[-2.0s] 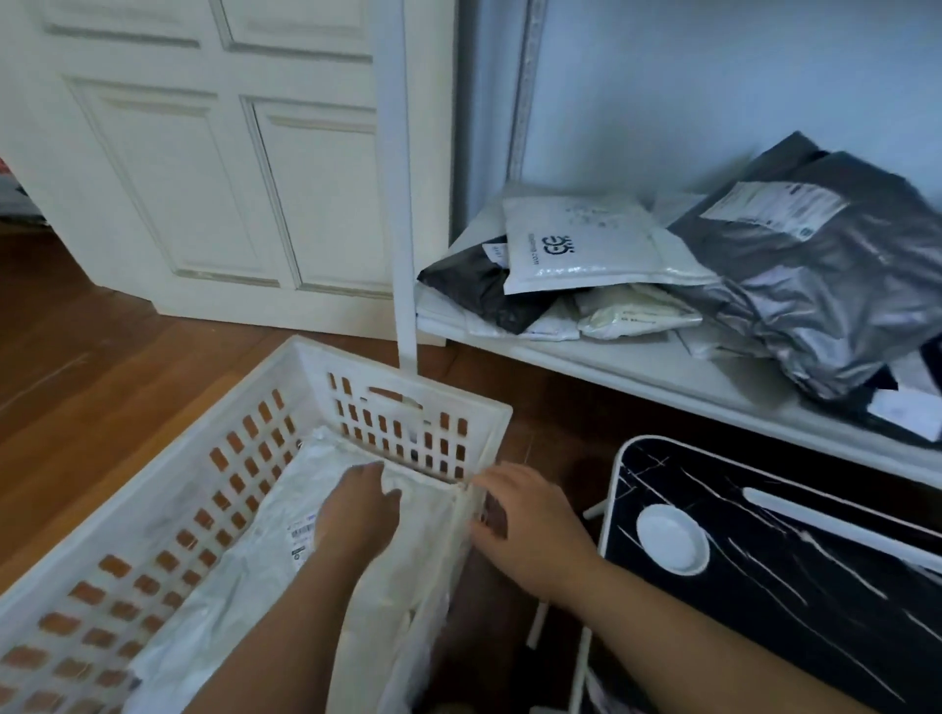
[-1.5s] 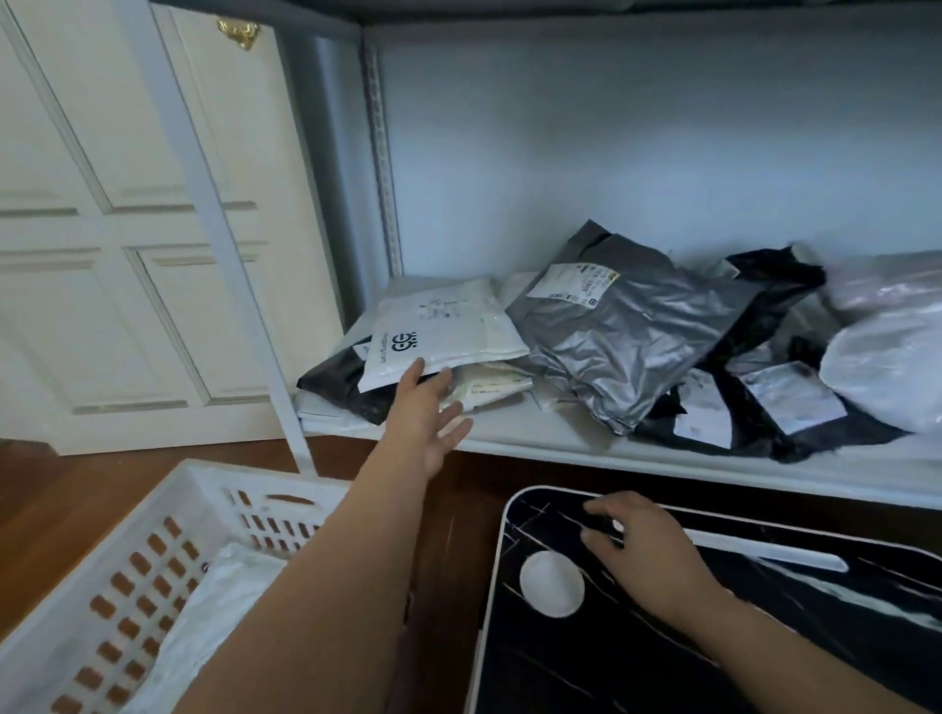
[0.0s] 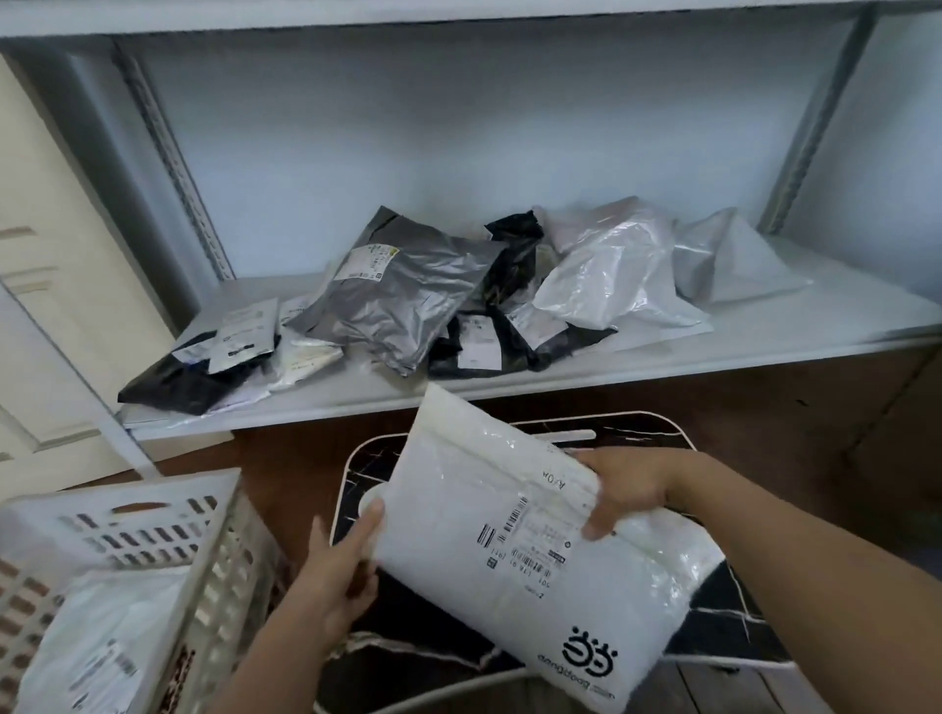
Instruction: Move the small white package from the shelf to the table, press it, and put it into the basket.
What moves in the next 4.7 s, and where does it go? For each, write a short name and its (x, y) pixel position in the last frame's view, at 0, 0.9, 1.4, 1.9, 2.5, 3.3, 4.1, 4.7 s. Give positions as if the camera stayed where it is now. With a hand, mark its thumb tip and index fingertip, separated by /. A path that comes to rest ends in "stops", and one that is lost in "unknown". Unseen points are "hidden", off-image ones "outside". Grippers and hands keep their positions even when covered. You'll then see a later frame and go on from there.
small white mailer with black logo: (533, 545) (499, 550) (499, 549) (500, 552) (502, 550) (500, 557) (457, 486) outside
left hand: (379, 496)/(339, 505) (486, 525)/(468, 490) (487, 535)/(466, 497) (493, 538)/(469, 507) (488, 536)/(471, 509) (478, 603)/(460, 556) (343, 478)/(354, 489) outside
right hand: (594, 542)/(546, 492) (518, 529)/(528, 486) (515, 533)/(525, 494) (514, 541)/(526, 509) (501, 566)/(503, 531) (548, 594)/(563, 557) (554, 496)/(552, 491) (78, 542)/(89, 522)

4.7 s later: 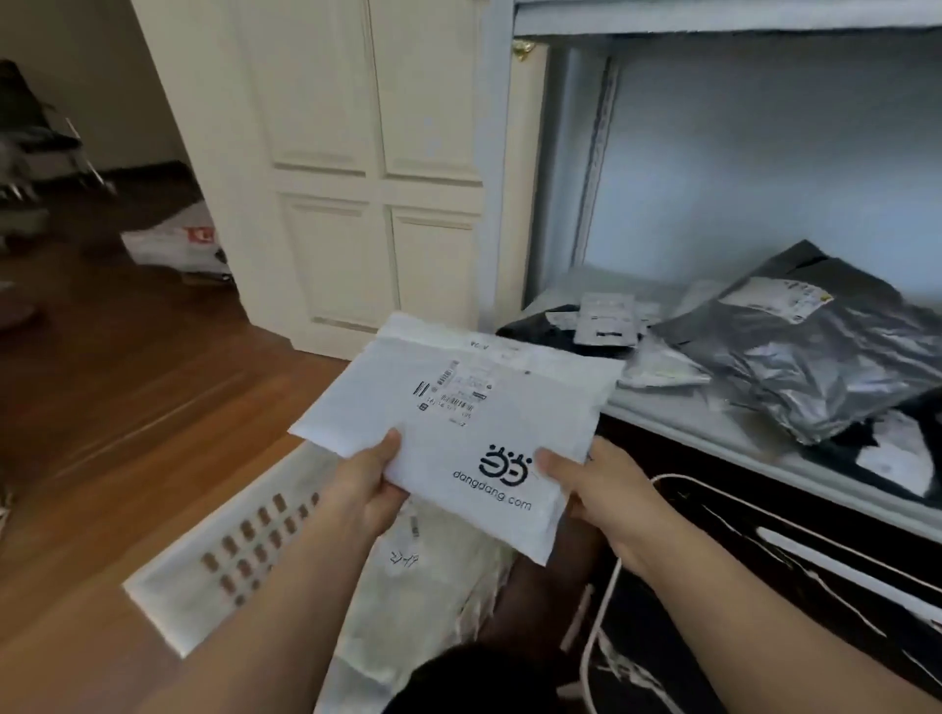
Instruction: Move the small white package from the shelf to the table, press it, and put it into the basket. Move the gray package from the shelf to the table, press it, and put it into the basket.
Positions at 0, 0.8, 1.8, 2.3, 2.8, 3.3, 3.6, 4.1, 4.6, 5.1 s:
small white mailer with black logo: (462, 420) (424, 509) (430, 512) (436, 491) stops
gray plastic mailer: (810, 339) (810, 339) (810, 339) (810, 339) (810, 339) (795, 352) (819, 490) (785, 675) (759, 657) (727, 692)
left hand: (407, 431)/(405, 418) (418, 546)/(414, 538) (473, 563)/(462, 518) (471, 462)/(460, 442) (654, 412)/(646, 399) (715, 367)/(694, 381) (795, 452)/(778, 477) outside/(699, 697) (669, 657)/(652, 646) (651, 624)/(668, 618)
right hand: (536, 452)/(536, 438) (465, 499)/(471, 470) (462, 504)/(468, 484) (476, 502)/(484, 462) (809, 428)/(804, 463) (931, 385)/(923, 368) outside outside outside outside

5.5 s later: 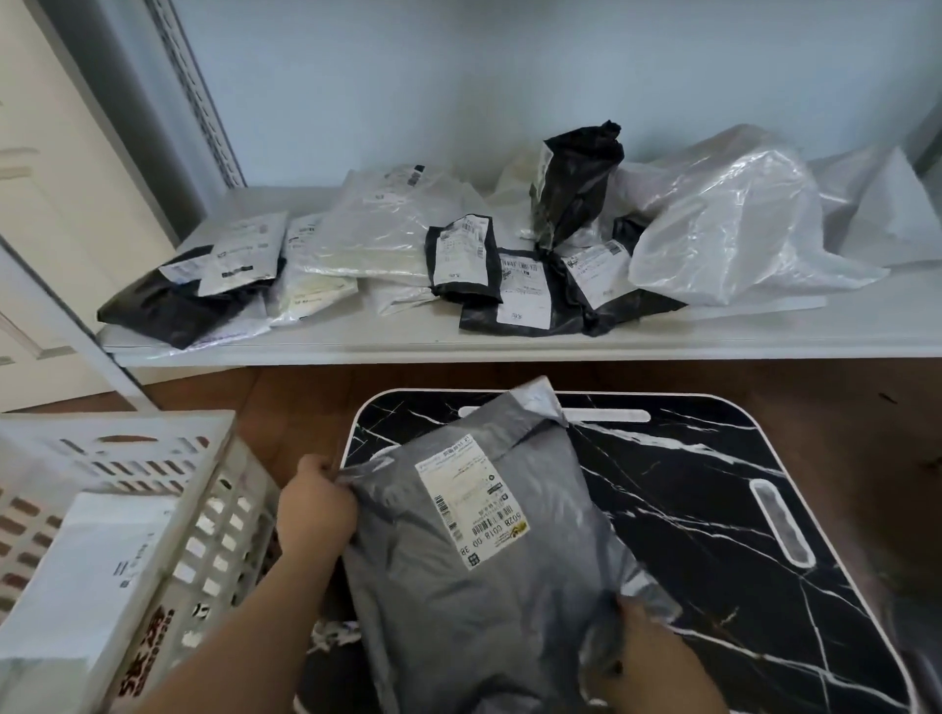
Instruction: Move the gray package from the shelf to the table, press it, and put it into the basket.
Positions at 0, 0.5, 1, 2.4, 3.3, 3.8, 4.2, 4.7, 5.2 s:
gray plastic mailer: (486, 567) (482, 561) (491, 574) (483, 563) (468, 556) (467, 555) (466, 570) (478, 572) (485, 575)
left hand: (334, 479)/(325, 460) (461, 516)/(447, 457) (470, 505)/(456, 474) (482, 532)/(471, 498) (458, 496)/(436, 461) (452, 492)/(430, 474) (441, 598)/(427, 556) (464, 626)/(440, 565) (416, 570)/(354, 521)
right hand: (616, 593)/(624, 564) (565, 482)/(565, 510) (540, 467)/(547, 444) (489, 526)/(503, 488) (485, 489)/(495, 438) (483, 502)/(487, 476) (465, 613)/(474, 560) (479, 621)/(493, 555) (539, 555)/(591, 523)

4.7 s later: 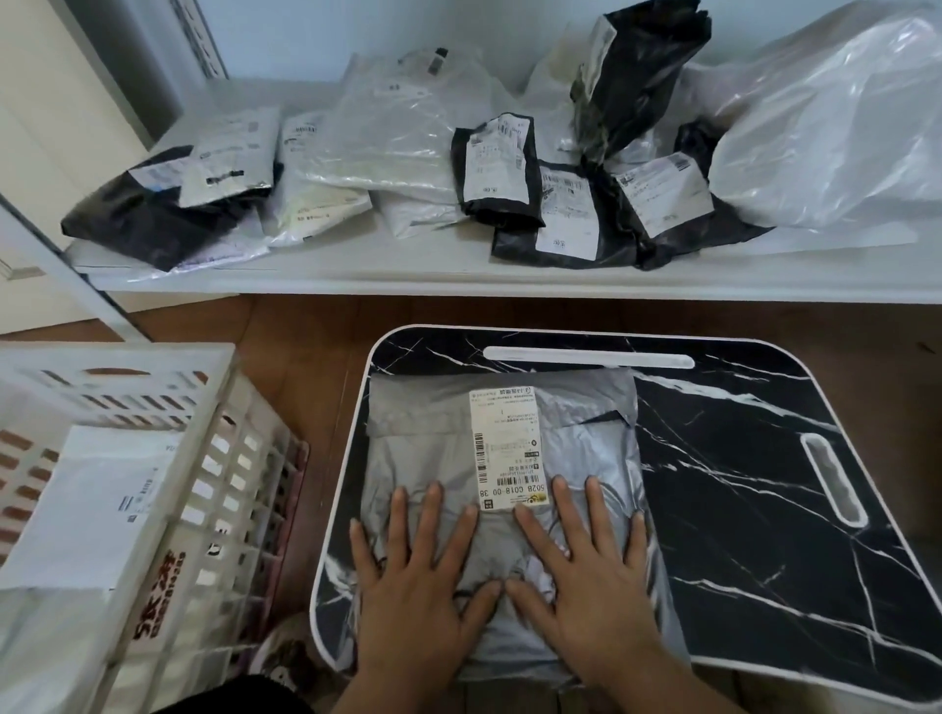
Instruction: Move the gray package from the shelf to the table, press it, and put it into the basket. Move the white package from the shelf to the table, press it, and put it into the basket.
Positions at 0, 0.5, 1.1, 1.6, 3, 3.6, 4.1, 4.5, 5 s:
gray plastic mailer: (508, 523) (522, 540) (549, 579) outside (23, 699) outside outside hidden hidden
left hand: (496, 578)/(466, 514) (446, 523)/(376, 469) (399, 452)/(390, 435) outside (170, 661)/(43, 654) (140, 604)/(50, 572) (194, 373)/(181, 360) (462, 245)/(457, 242) (521, 201)/(508, 181)
right hand: (512, 574)/(524, 506) (581, 511)/(633, 477) (712, 431)/(710, 485) (322, 353)/(335, 355) outside/(92, 540) (44, 577)/(91, 519) (391, 367)/(420, 365) (638, 344)/(647, 344) (621, 351)/(622, 337)

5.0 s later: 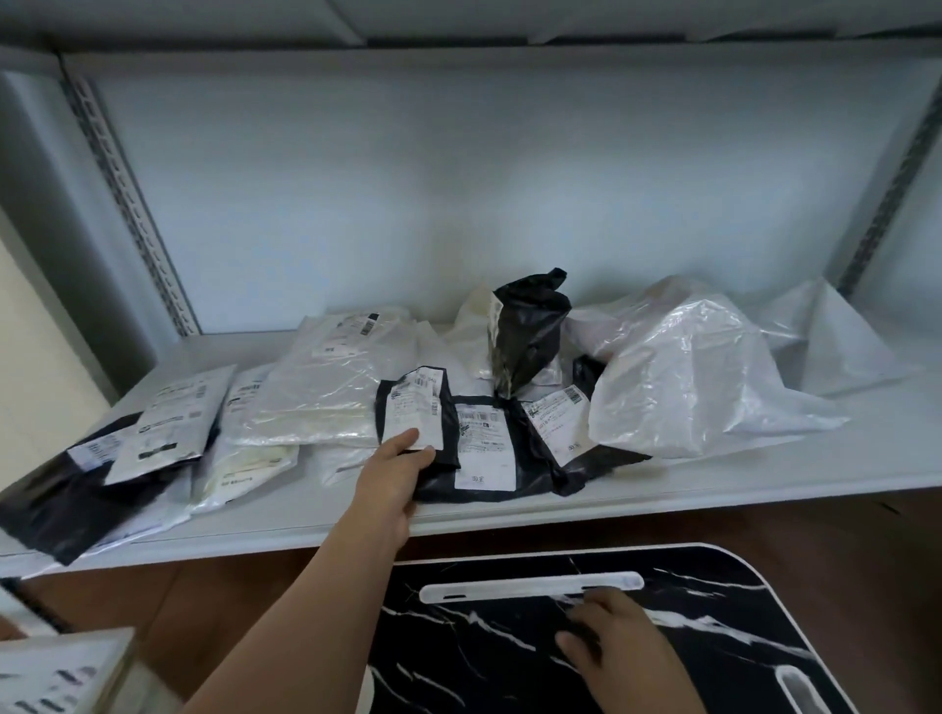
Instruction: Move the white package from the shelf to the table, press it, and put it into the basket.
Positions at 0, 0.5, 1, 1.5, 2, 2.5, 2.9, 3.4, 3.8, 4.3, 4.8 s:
glossy white padded mailer with yellow sticker: (327, 383) (328, 378) (329, 300) (364, 430) outside outside outside outside stops
left hand: (430, 454)/(420, 432) (336, 420)/(318, 413) (293, 333)/(281, 324) (169, 442)/(161, 429) outside outside outside outside outside stops
right hand: (535, 617)/(548, 580) (556, 546)/(562, 561) (513, 550)/(519, 577) (636, 520)/(596, 531) outside outside outside/(524, 713) outside/(523, 704) outside/(523, 705) outside/(520, 713) outside/(512, 702)

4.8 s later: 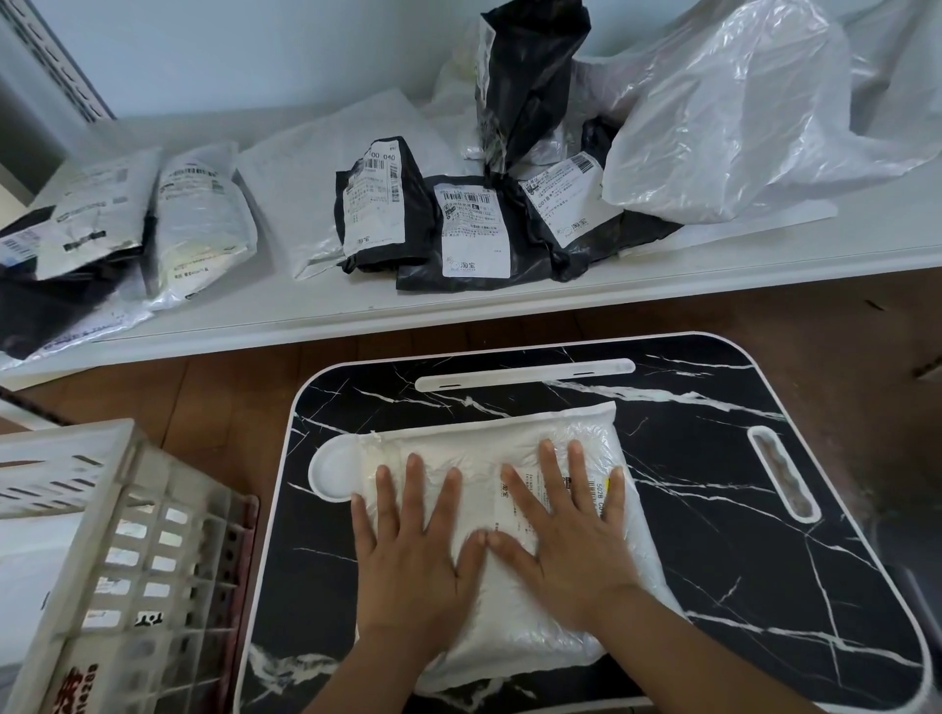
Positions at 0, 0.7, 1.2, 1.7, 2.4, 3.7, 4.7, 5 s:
glossy white padded mailer with yellow sticker: (500, 545) (501, 542) (503, 542) (498, 544) (509, 544) (509, 585) (428, 490) outside
left hand: (476, 530)/(447, 476) (477, 529)/(448, 479) (478, 527)/(448, 481) (472, 527)/(445, 486) (459, 538)/(444, 486) (430, 614)/(420, 609) (364, 683)/(342, 567) outside
right hand: (489, 532)/(506, 460) (491, 533)/(504, 461) (491, 529)/(505, 461) (488, 493)/(486, 433) (485, 565)/(484, 517) (564, 581)/(615, 513) (504, 595)/(505, 527) outside/(22, 394)

